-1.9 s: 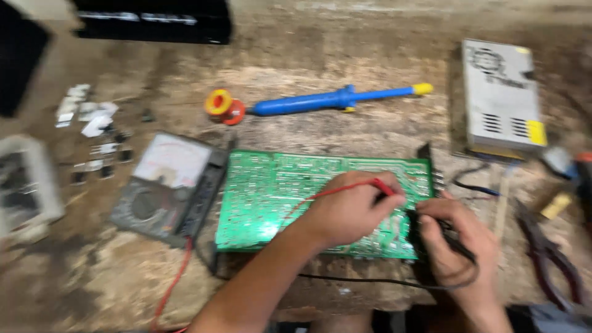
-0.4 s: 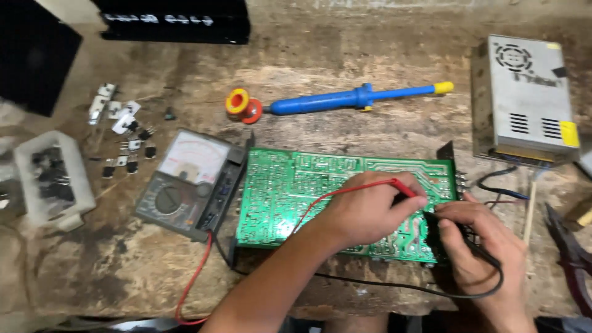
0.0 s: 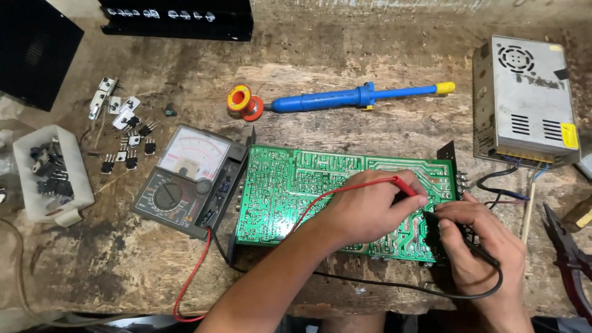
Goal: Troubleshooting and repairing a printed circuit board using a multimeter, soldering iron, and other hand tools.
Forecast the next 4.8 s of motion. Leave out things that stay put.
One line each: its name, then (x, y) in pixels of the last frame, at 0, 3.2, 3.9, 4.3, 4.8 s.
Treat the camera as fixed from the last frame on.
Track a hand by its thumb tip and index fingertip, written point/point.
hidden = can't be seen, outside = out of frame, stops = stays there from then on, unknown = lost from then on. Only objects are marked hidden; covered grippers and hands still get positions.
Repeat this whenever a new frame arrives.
blue desoldering pump with yellow cap: (359, 96) hidden outside (398, 259) (355, 116)
orange-handled soldering iron: hidden outside outside outside (546, 294)
right hand: (446, 219)/(442, 220) outside outside outside outside/(580, 299)

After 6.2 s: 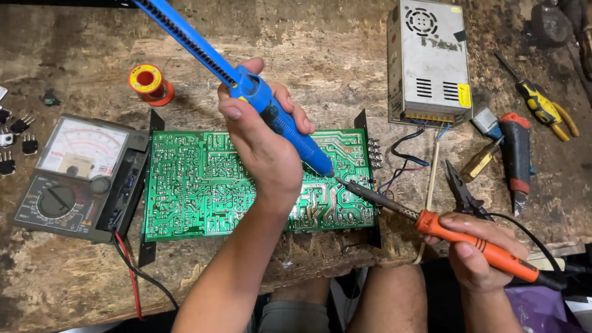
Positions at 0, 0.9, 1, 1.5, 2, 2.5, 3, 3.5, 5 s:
blue desoldering pump with yellow cap: (251, 89) (254, 94) (230, 94) outside (315, 299) (229, 109) (225, 59) (246, 67) (276, 78)
orange-handled soldering iron: (430, 224) (430, 224) (446, 231) (434, 314) outside (432, 236) (422, 235) (420, 237) (400, 260)
left hand: (229, 108)/(262, 69) (239, 102)/(265, 86) (204, 113)/(243, 76) outside unknown
right hand: (461, 244)/(455, 223) (459, 243)/(451, 222) (481, 258)/(470, 228) outside/(457, 314) outside (461, 266)/(455, 233) (447, 266)/(444, 237) (446, 264)/(441, 236) (419, 293)/(416, 264)

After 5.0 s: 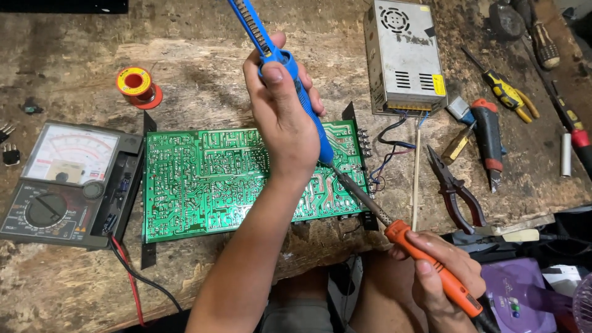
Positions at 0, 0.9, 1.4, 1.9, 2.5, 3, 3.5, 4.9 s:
blue desoldering pump with yellow cap: (279, 67) (294, 77) (360, 325) (248, 302) (125, 277) (150, 262) (151, 263) (154, 257)
orange-handled soldering iron: (401, 234) (407, 236) (503, 243) (363, 307) (422, 69) (375, 86) (377, 87) (385, 76)
left hand: (270, 69)/(284, 43) (299, 80)/(304, 58) outside/(368, 316) (345, 320)/(341, 304) (163, 251)/(110, 250) (181, 239)/(128, 233) (181, 240)/(131, 237) (184, 235)/(133, 230)
right hand: (421, 262)/(416, 236) (431, 263)/(426, 236) (581, 303)/(536, 249) (413, 312)/(394, 282) (451, 25)/(439, 44) (379, 48)/(377, 68) (381, 49)/(376, 70) (394, 41)/(388, 59)

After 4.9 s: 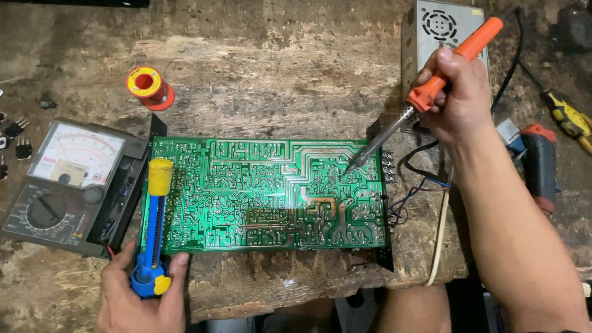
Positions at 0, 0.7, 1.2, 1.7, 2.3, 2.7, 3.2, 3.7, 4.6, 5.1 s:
blue desoldering pump with yellow cap: (149, 276) (170, 292) (213, 154) (271, 117) (274, 114) (295, 118) (218, 130) (339, 230) (515, 146) (515, 146)
orange-handled soldering iron: (423, 97) (591, 320) (444, 311) (438, 309) (436, 309) (438, 309) outside outside outside outside
left hand: (182, 254)/(131, 243) (182, 319)/(146, 305) (114, 321)/(182, 192) (267, 167)/(265, 118) (274, 167)/(270, 109) (316, 172)/(305, 111) (177, 225)/(223, 139) outside/(357, 281) unknown
right hand: (439, 57)/(428, 77) outside (461, 328)/(456, 296) outside/(456, 295) outside/(453, 296) outside/(450, 297) outside outside outside outside

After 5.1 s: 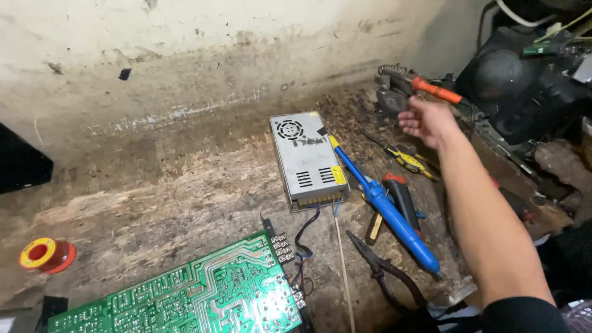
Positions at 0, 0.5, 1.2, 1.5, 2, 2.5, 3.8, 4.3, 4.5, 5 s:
green printed circuit board: (190, 301) (183, 320) (183, 325) (179, 325) (178, 325) (187, 314) (138, 227) (131, 230) (136, 230) (144, 225)
blue-handled brush: hidden (388, 186) (251, 314) (252, 290) (247, 286) (399, 169) (410, 182) stops
right hand: (410, 99)/(409, 108) (382, 189)/(384, 184) (279, 311)/(296, 291) (284, 265)/(294, 262) (269, 264)/(283, 267) (421, 196)/(410, 166) (214, 206)/(218, 198) (221, 198)/(223, 198) (223, 196)/(223, 199) (226, 199)/(227, 194)

